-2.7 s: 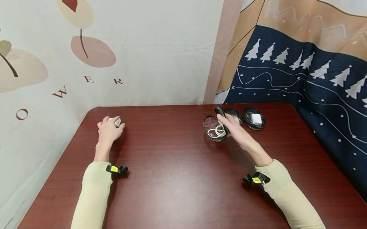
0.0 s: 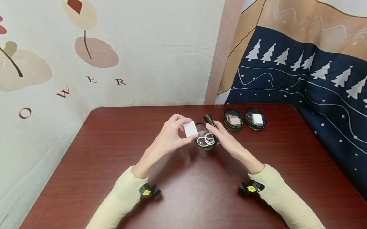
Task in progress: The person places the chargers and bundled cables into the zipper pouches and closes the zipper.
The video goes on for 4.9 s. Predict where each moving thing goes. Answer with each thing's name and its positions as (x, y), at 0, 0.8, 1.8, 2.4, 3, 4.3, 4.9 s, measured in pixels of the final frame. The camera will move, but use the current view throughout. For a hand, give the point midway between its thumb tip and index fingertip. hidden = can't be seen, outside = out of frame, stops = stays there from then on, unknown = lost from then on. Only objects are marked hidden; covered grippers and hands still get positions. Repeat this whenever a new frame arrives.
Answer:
white charger: (190, 129) (203, 134) (206, 133) (208, 133) (204, 132) (195, 127) (196, 132)
clear zipper pouch with black rim: (206, 135) (207, 136) (206, 135) (206, 134) (204, 133) (194, 126) (195, 130)
left hand: (188, 131) (201, 135) (194, 124) (197, 126) (193, 128) (186, 124) (188, 128)
right hand: (203, 124) (204, 123) (207, 121) (198, 129) (200, 127) (205, 124) (205, 128)

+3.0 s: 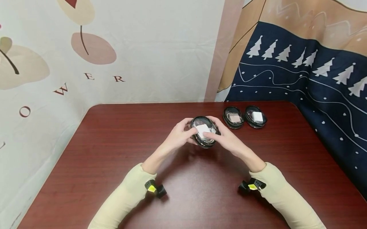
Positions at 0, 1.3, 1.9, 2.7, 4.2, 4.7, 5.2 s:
white charger: (204, 131) (195, 125) (196, 131) (196, 133) (192, 121) (192, 120) (197, 131)
clear zipper pouch with black rim: (204, 132) (194, 125) (195, 129) (195, 131) (191, 121) (192, 122) (196, 132)
left hand: (193, 127) (186, 122) (188, 127) (193, 130) (186, 118) (188, 118) (193, 127)
right hand: (200, 125) (205, 123) (205, 126) (206, 127) (195, 139) (197, 135) (207, 126)

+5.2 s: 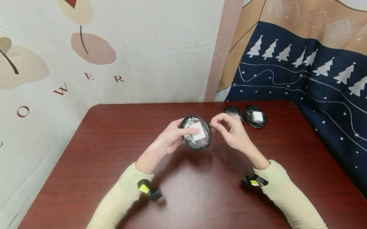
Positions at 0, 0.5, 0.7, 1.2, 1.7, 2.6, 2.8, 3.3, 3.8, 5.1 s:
white charger: (197, 131) (196, 132) (192, 126) (185, 118) (186, 117) (190, 118) (189, 117) (195, 110) (198, 112) (205, 109)
clear zipper pouch with black rim: (196, 132) (195, 134) (191, 128) (185, 121) (186, 119) (191, 120) (190, 119) (195, 111) (198, 113) (206, 110)
left hand: (193, 127) (192, 128) (188, 123) (179, 115) (180, 114) (185, 115) (183, 112) (184, 107) (192, 114) (197, 109)
right hand: (207, 125) (207, 126) (207, 126) (201, 134) (195, 139) (194, 136) (195, 134) (202, 123) (207, 110) (210, 105)

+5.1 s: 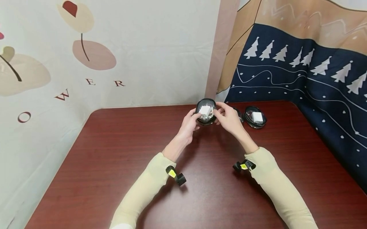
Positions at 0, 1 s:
white charger: (205, 111) (207, 118)
clear zipper pouch with black rim: (206, 111) (208, 119)
left hand: (196, 111) (198, 122)

